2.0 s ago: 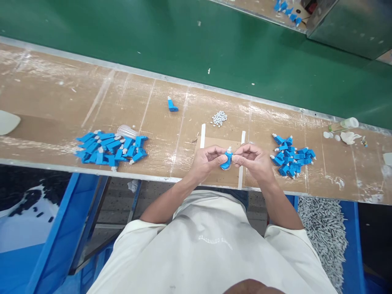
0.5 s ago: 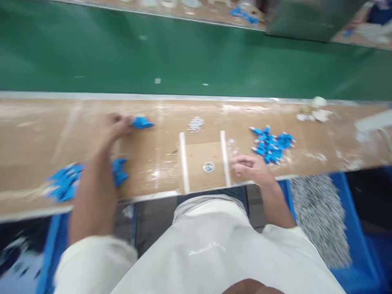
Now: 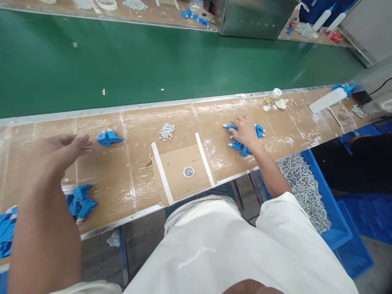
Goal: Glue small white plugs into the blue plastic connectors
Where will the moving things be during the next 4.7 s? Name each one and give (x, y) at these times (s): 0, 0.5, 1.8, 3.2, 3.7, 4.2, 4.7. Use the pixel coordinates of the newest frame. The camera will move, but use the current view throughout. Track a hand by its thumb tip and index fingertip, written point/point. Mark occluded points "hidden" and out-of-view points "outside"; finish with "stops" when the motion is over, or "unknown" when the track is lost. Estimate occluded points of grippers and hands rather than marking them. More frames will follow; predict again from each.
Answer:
blue plastic connector: (232, 128) (204, 139) (200, 183) (163, 168) (166, 169) (180, 173) (179, 175)
right hand: (232, 129)/(230, 126) (207, 140)/(203, 132) (208, 196)/(206, 185) (186, 171)/(183, 171) (193, 161)/(193, 164) (195, 164)/(193, 166) (192, 166)/(186, 167)

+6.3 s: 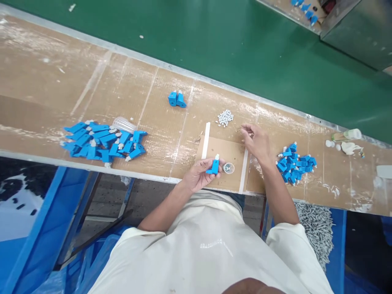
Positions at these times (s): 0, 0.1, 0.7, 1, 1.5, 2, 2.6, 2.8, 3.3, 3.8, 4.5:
blue plastic connector: (214, 167) (214, 167) (210, 171) (211, 172) (231, 173) (233, 173) (233, 173) (232, 173) (232, 172) (231, 174) (221, 161)
thin glue applicator stick: hidden hidden hidden hidden (255, 157) (246, 163) hidden hidden hidden hidden hidden
small white plug: hidden hidden hidden (240, 127) (254, 162) (245, 169) (239, 168) (237, 169) hidden hidden hidden
left hand: (215, 163)/(221, 163) (216, 163)/(222, 163) (207, 169)/(211, 163) (208, 171)/(212, 162) (230, 167)/(235, 165) (234, 168)/(237, 164) (232, 168)/(236, 163) (232, 169)/(236, 164) (235, 169)/(235, 164) (234, 171)/(236, 167) (222, 154)/(220, 153)
right hand: (242, 131)/(238, 129) (238, 124)/(234, 124) (236, 124)/(235, 124) (239, 134)/(240, 138) (259, 161)/(252, 158) (248, 171)/(245, 164) (241, 171)/(240, 168) (240, 171)/(238, 168) (236, 172)/(236, 170) (236, 173)/(236, 162) (242, 176)/(237, 155)

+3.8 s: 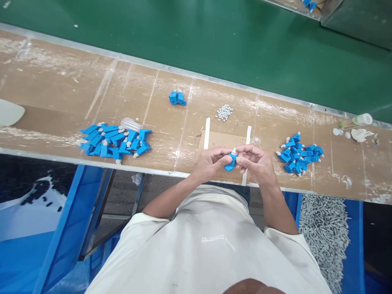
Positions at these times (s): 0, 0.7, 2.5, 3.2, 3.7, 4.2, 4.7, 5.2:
blue plastic connector: (231, 162) (221, 150) (167, 98) stops
blue plastic connector: hidden hidden (265, 150) (216, 142) (215, 141) (219, 146) (229, 160) (229, 161)
thin glue applicator stick: hidden hidden hidden (236, 156) (234, 157) (238, 160) (246, 160) (242, 160)
left hand: (233, 158)/(236, 157) (220, 143)/(220, 144) (265, 151)/(266, 147) (217, 138)/(220, 131) (215, 139)/(219, 136) (220, 143)/(220, 142) (230, 156)/(230, 156) (231, 157)/(230, 157)
right hand: (236, 161)/(236, 152) (241, 163)/(236, 145) (259, 155)/(265, 153) (233, 157)/(233, 155) (233, 157)/(231, 159) (243, 162)/(240, 164) (258, 164)/(256, 163) (250, 163)/(249, 161)

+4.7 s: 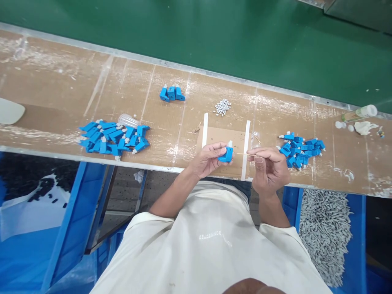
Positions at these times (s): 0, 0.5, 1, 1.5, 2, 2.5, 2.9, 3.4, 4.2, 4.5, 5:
blue plastic connector: (227, 154) (227, 155) (227, 155) (225, 155) (216, 152) (205, 147) (207, 147) (206, 146) (215, 142) stops
thin glue applicator stick: (243, 154) (240, 153) (238, 153) (242, 151) (233, 152) hidden hidden hidden hidden hidden hidden
small white plug: hidden hidden hidden hidden hidden hidden (222, 114) (227, 120) (232, 134) (231, 132) (228, 136)
left hand: (228, 150)/(228, 151) (229, 151)/(229, 152) (229, 151)/(229, 152) (226, 151)/(229, 153) (217, 148)/(219, 147) (206, 144)/(205, 141) (205, 144)/(207, 141) (205, 142)/(206, 139) (215, 138)/(217, 137) stops
right hand: (256, 157)/(254, 155) (248, 156)/(246, 154) (245, 157)/(241, 156) (258, 153)/(256, 152) (237, 153)/(233, 151) (229, 117)/(224, 118) (225, 115)/(220, 118) (224, 120)/(225, 119) (234, 136)/(236, 130) (233, 133)/(234, 128) (229, 137)/(230, 134)

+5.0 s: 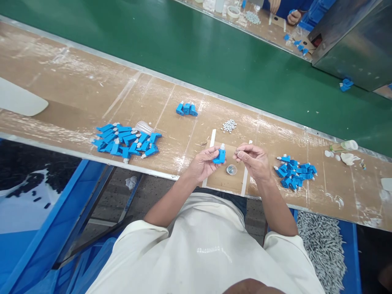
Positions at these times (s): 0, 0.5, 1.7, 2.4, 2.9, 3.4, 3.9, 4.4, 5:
blue plastic connector: (220, 156) (220, 157) (224, 160) (229, 168) (230, 169) (202, 138) (176, 107) stops
blue plastic connector: hidden hidden hidden hidden hidden hidden hidden (289, 158) (252, 173)
small white plug: (236, 153) (235, 153) (226, 157) hidden hidden hidden hidden hidden hidden
left hand: (221, 152)/(222, 152) (223, 153)/(222, 152) (225, 157)/(222, 154) (228, 162)/(225, 164) (230, 165)/(226, 166) unknown
right hand: (237, 153)/(237, 151) (237, 152)/(237, 151) (223, 158)/(227, 159) (231, 166)/(229, 158) (231, 167)/(228, 159) (251, 173)/(245, 164) (295, 169)/(291, 167) (282, 155)/(280, 152) (261, 175)/(255, 165)

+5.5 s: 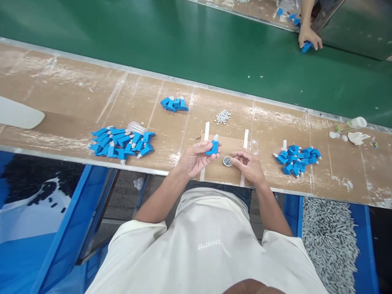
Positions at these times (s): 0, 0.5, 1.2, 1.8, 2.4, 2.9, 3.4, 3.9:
blue plastic connector: (214, 148) (210, 145) (216, 150) (227, 160) stops
left hand: (213, 144)/(217, 142) (210, 142)/(212, 141) (216, 145)/(217, 148) (228, 155)/(229, 160) (228, 155)/(229, 161) (227, 155)/(230, 160) stops
right hand: (230, 159)/(230, 155) (230, 156)/(227, 157) (240, 155)/(238, 157) (253, 156)/(251, 155) (248, 159)/(246, 156) (246, 159)/(242, 156) (242, 164)/(237, 161) (249, 160)/(245, 157)

